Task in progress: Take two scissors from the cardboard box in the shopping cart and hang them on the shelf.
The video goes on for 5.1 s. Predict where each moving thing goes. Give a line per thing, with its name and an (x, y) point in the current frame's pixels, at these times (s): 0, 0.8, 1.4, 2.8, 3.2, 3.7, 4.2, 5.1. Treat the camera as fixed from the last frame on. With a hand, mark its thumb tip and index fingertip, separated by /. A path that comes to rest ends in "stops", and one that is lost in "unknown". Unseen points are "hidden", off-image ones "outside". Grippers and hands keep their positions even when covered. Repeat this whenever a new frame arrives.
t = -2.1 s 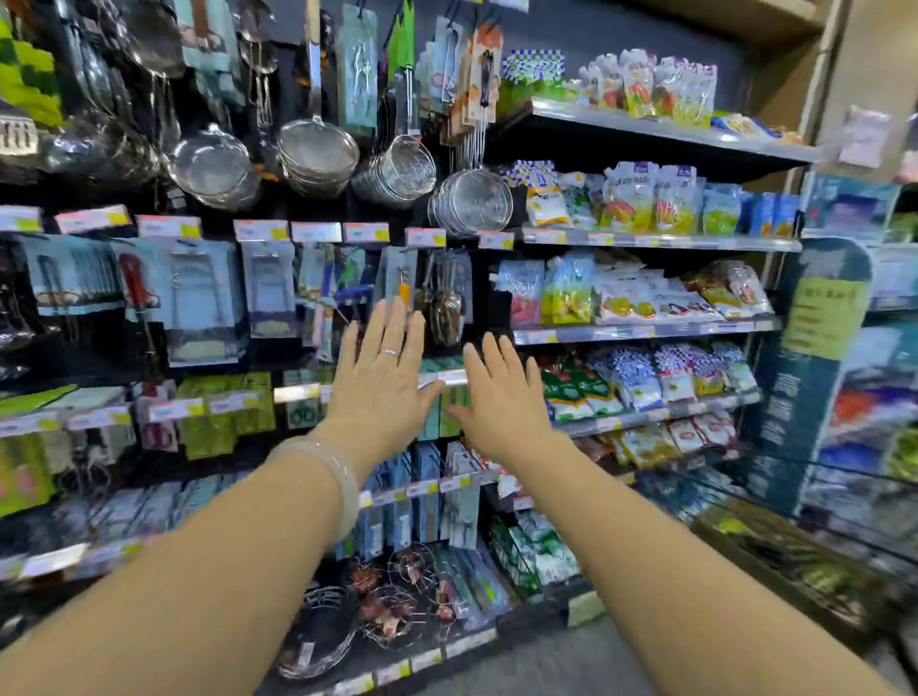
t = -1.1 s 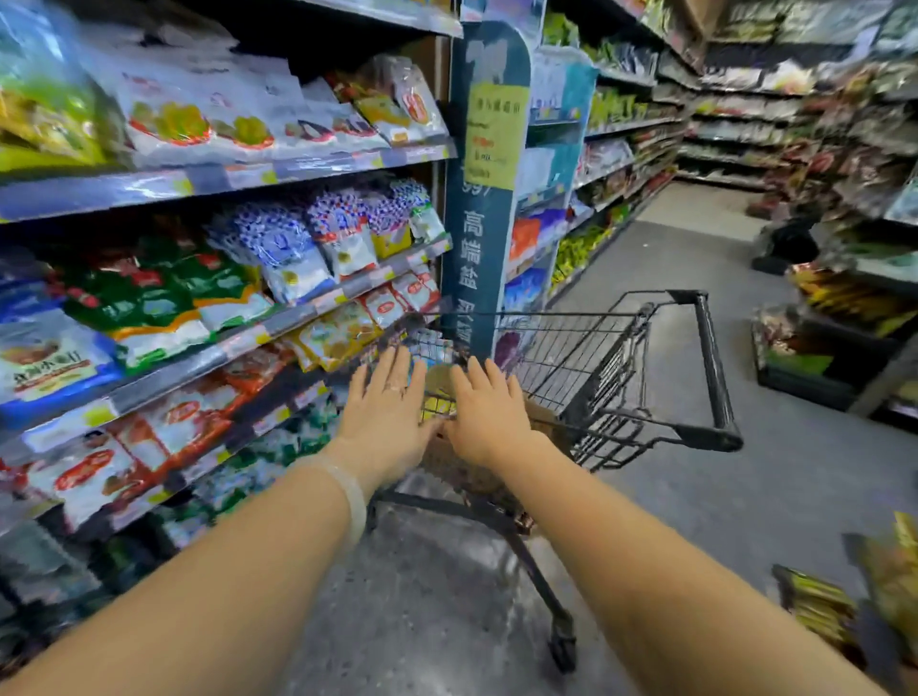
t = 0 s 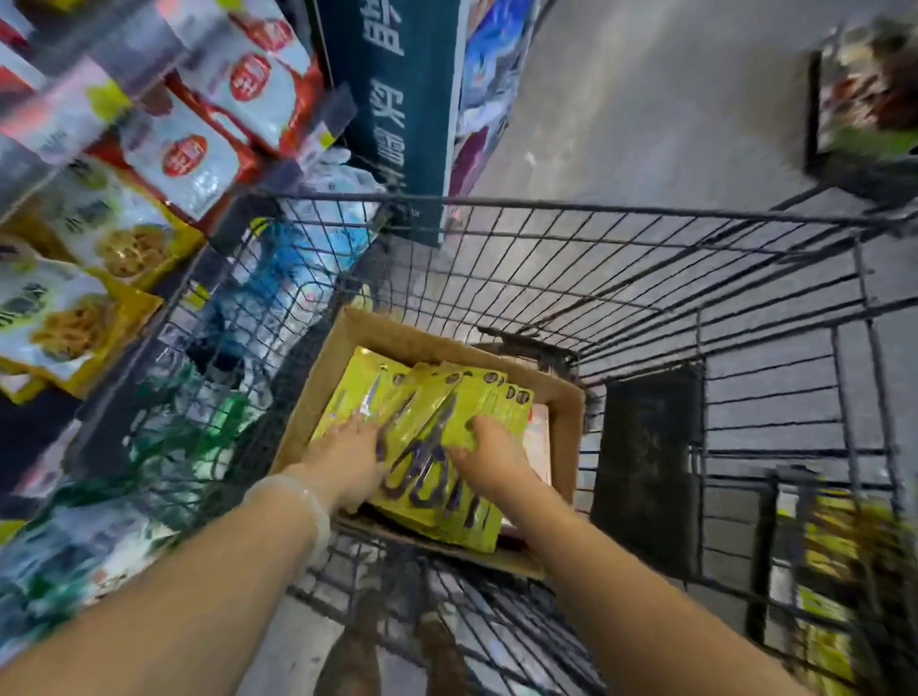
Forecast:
purple-handled scissors on yellow-green card: (426, 445) (372, 431) (342, 422) (158, 374) outside hidden hidden hidden
purple-handled scissors on yellow-green card: hidden (421, 421) (390, 431) (343, 311) outside hidden hidden hidden
left hand: (391, 460)/(373, 420) (367, 433)/(351, 424) (335, 416)/(317, 410) (131, 399)/(142, 398) outside unknown
right hand: (449, 444)/(470, 423) (385, 414)/(384, 421) (411, 434)/(441, 408) (369, 301)/(385, 321) outside unknown

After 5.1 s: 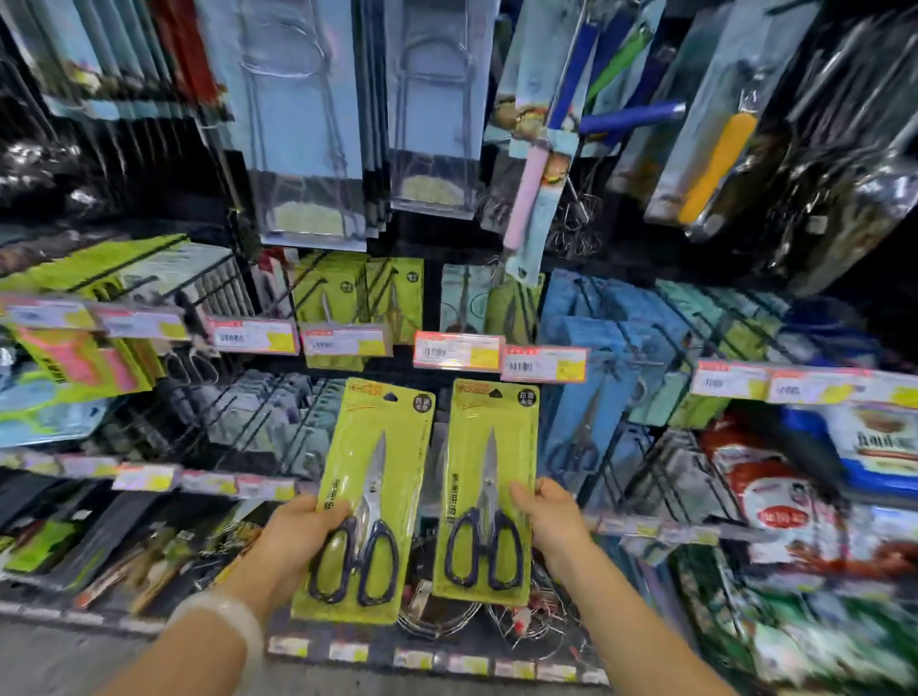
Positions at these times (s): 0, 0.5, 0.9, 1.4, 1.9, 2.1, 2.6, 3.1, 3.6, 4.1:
purple-handled scissors on yellow-green card: (367, 502) (376, 483) (402, 474) (413, 462) (404, 466) (399, 465) (423, 475) (436, 471) (426, 478) (431, 477)
purple-handled scissors on yellow-green card: (488, 491) (491, 472) (523, 451) (522, 455) (514, 461) (518, 462) (534, 458) (546, 480) (541, 456) (542, 455)
left hand: (350, 504)/(355, 509) (364, 481)/(367, 482) (390, 462)/(373, 460) (403, 454)/(397, 453) (389, 456)/(385, 452) (384, 453)/(383, 451) (413, 472)/(410, 475) (427, 467)/(429, 467) (419, 474)/(412, 471) (423, 477)/(425, 472)
right hand: (503, 480)/(512, 490) (513, 462)/(521, 476) (543, 443)/(546, 460) (541, 446)/(557, 465) (529, 456)/(528, 464) (534, 459)/(533, 459) (553, 451)/(554, 465) (568, 461)/(570, 471) (560, 452)/(556, 456) (565, 447)/(560, 456)

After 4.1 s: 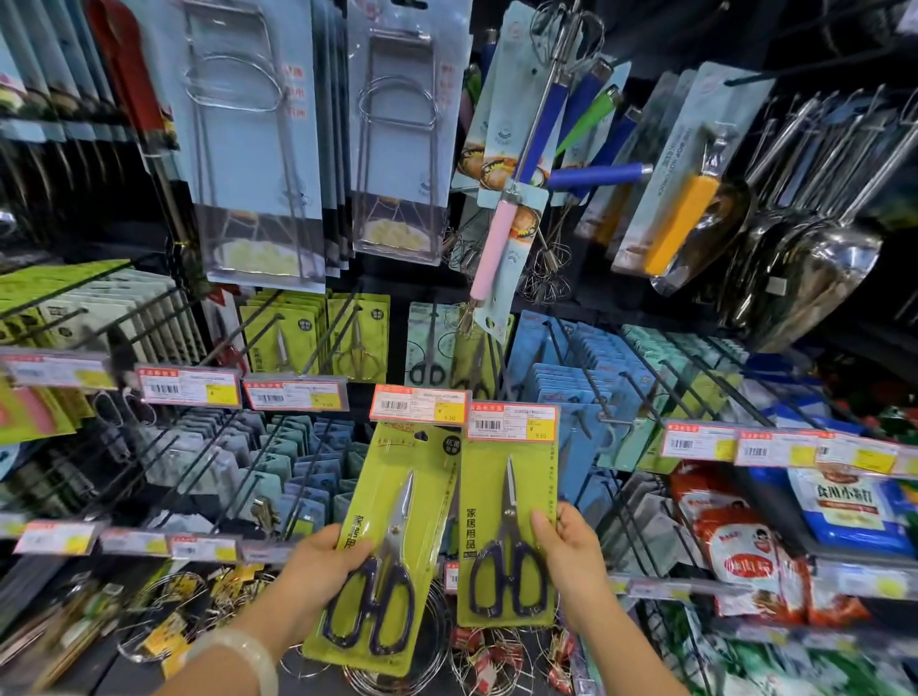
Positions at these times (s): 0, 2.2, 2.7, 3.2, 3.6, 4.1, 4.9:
purple-handled scissors on yellow-green card: (508, 519) hidden hidden hidden (513, 510) (497, 502) (496, 505)

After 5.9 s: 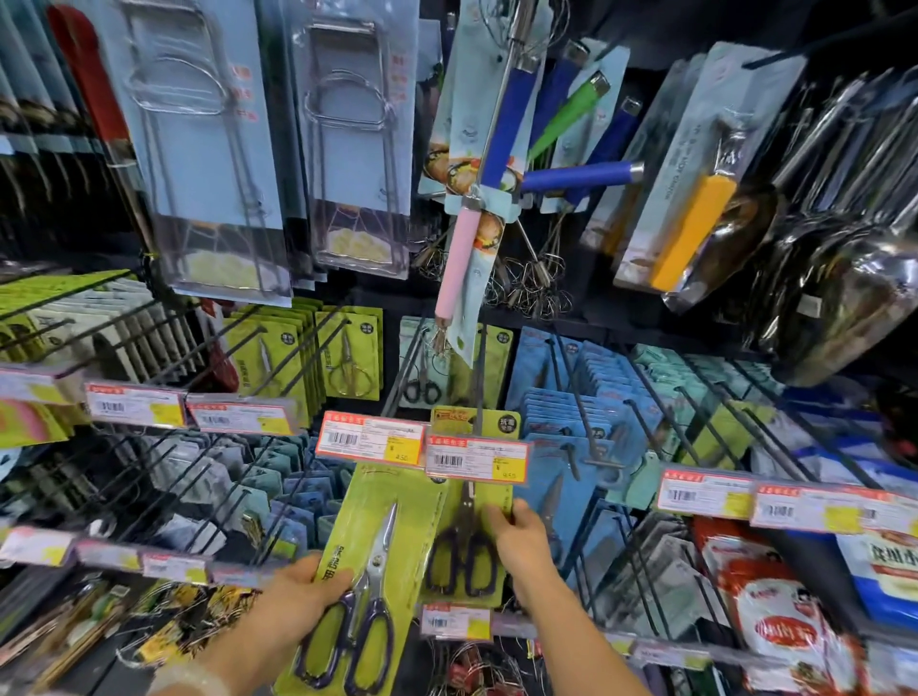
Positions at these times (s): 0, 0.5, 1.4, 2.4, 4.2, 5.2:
purple-handled scissors on yellow-green card: (366, 577) (395, 581) (454, 530) (456, 526) (469, 442) hidden
purple-handled scissors on yellow-green card: (469, 505) (474, 379) (474, 379) (474, 379) hidden hidden
left hand: (353, 571)/(354, 564) (386, 567)/(379, 562) (433, 541)/(435, 538) (434, 545)/(436, 541) (437, 489)/(412, 489) outside
right hand: (487, 503)/(493, 501) (477, 503)/(464, 524) (488, 515)/(489, 508) (488, 524)/(484, 516) (487, 505)/(496, 518) outside

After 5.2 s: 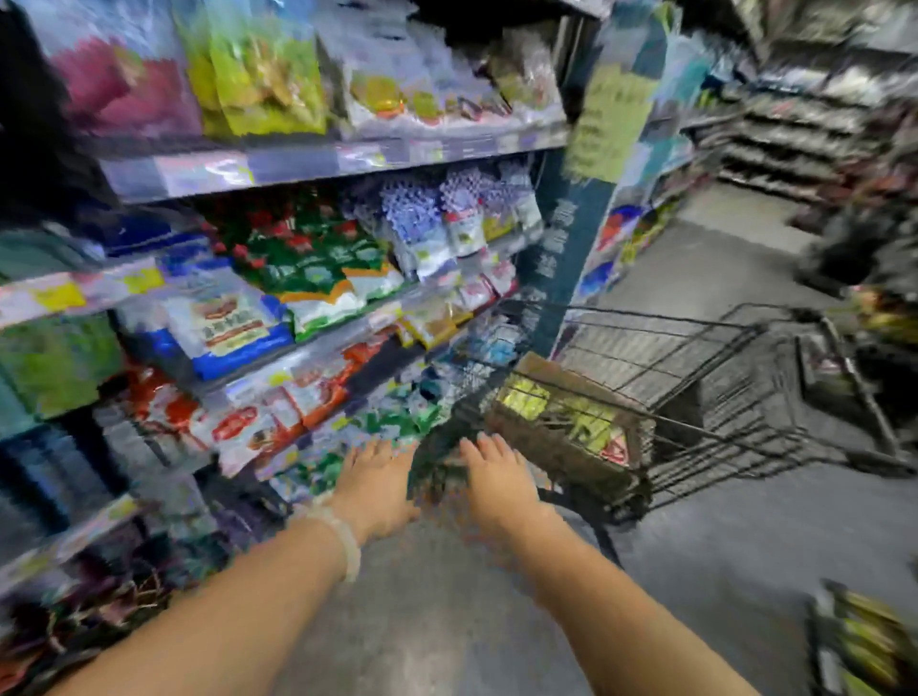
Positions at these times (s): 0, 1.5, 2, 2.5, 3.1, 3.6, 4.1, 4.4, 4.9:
purple-handled scissors on yellow-green card: hidden (575, 357) (575, 357) (575, 357) (571, 368) (572, 357) (548, 359) (552, 342) (569, 287)
purple-handled scissors on yellow-green card: hidden hidden hidden hidden (584, 419) (584, 419) (567, 409) (586, 408) (596, 325)
left hand: (426, 499)/(411, 433) (544, 389)/(534, 387) (536, 389)/(531, 394) (534, 385)/(533, 387) (530, 391)/(528, 383) (551, 393)/(542, 397) (525, 390)/(511, 390) (530, 377)/(519, 379) (547, 326)/(535, 327)
right hand: (462, 482)/(463, 430) (555, 392)/(564, 397) (564, 393)/(567, 393) (565, 386)/(566, 392) (570, 410)/(580, 413) (583, 396)/(583, 399) (573, 415)/(582, 417) (594, 411)/(600, 415) (603, 342)/(603, 336)

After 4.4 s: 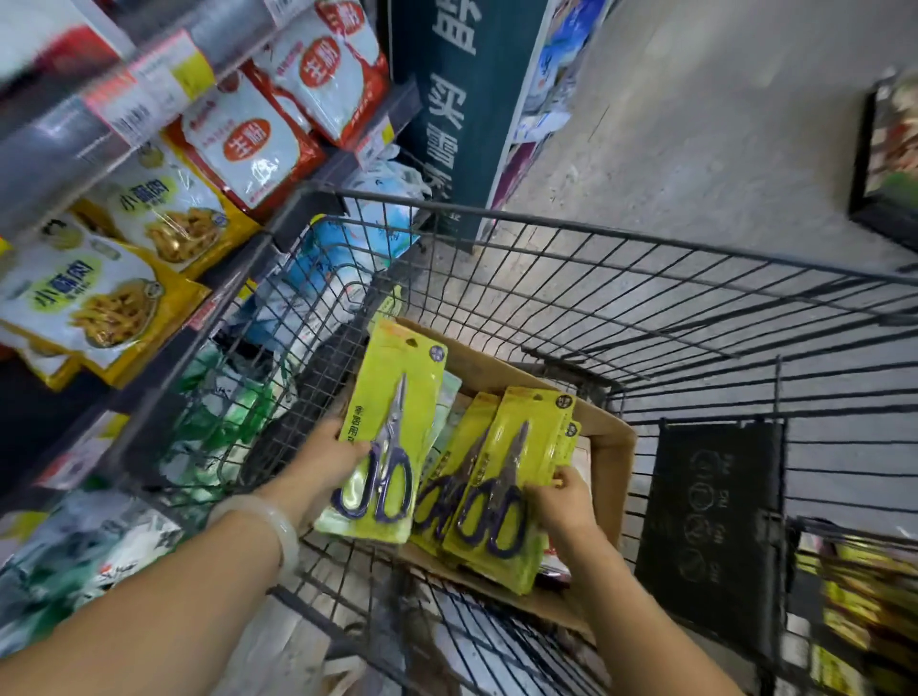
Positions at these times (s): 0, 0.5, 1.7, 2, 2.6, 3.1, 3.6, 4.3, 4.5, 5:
purple-handled scissors on yellow-green card: (386, 432) (200, 694) hidden hidden hidden hidden hidden hidden hidden hidden
left hand: (371, 440)/(355, 425) (320, 476)/(309, 418) unknown

